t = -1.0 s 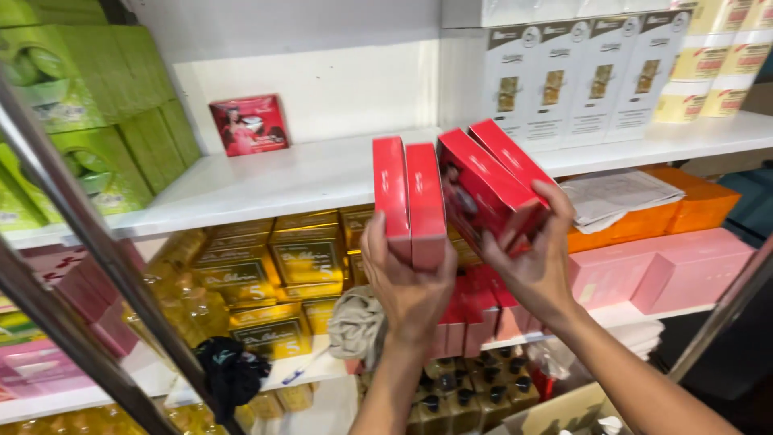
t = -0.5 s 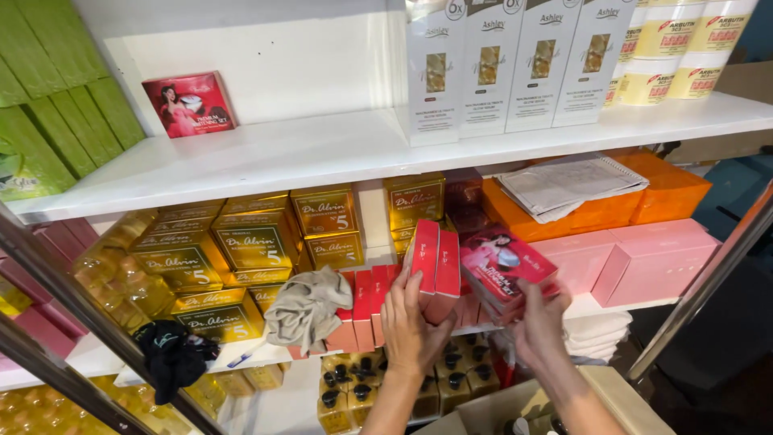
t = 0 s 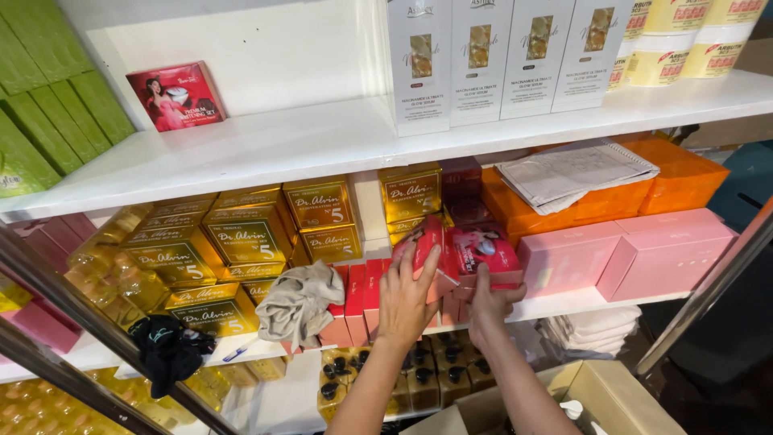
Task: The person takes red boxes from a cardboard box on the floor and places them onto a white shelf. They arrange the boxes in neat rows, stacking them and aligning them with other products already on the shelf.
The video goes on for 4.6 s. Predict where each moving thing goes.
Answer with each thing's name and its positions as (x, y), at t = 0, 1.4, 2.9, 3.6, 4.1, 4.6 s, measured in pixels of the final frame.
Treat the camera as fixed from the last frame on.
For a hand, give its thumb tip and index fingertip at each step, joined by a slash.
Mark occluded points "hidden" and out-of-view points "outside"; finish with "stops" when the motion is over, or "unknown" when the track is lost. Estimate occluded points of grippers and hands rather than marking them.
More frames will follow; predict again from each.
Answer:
pair of red boxes: (482, 259) (462, 253) stops
single red whitening set box: (176, 97) (176, 97) (181, 102) (185, 99) (192, 103) (195, 83)
left hand: (436, 300)/(434, 245) (414, 262)/(400, 201) (184, 145)/(151, 113) (203, 146)/(134, 96) (185, 119)/(113, 83) (147, 72)/(159, 83)
right hand: (483, 262)/(529, 282) (438, 274)/(471, 223) (191, 133)/(180, 67) (219, 131)/(223, 75) (216, 132)/(223, 72) (204, 86)/(232, 43)

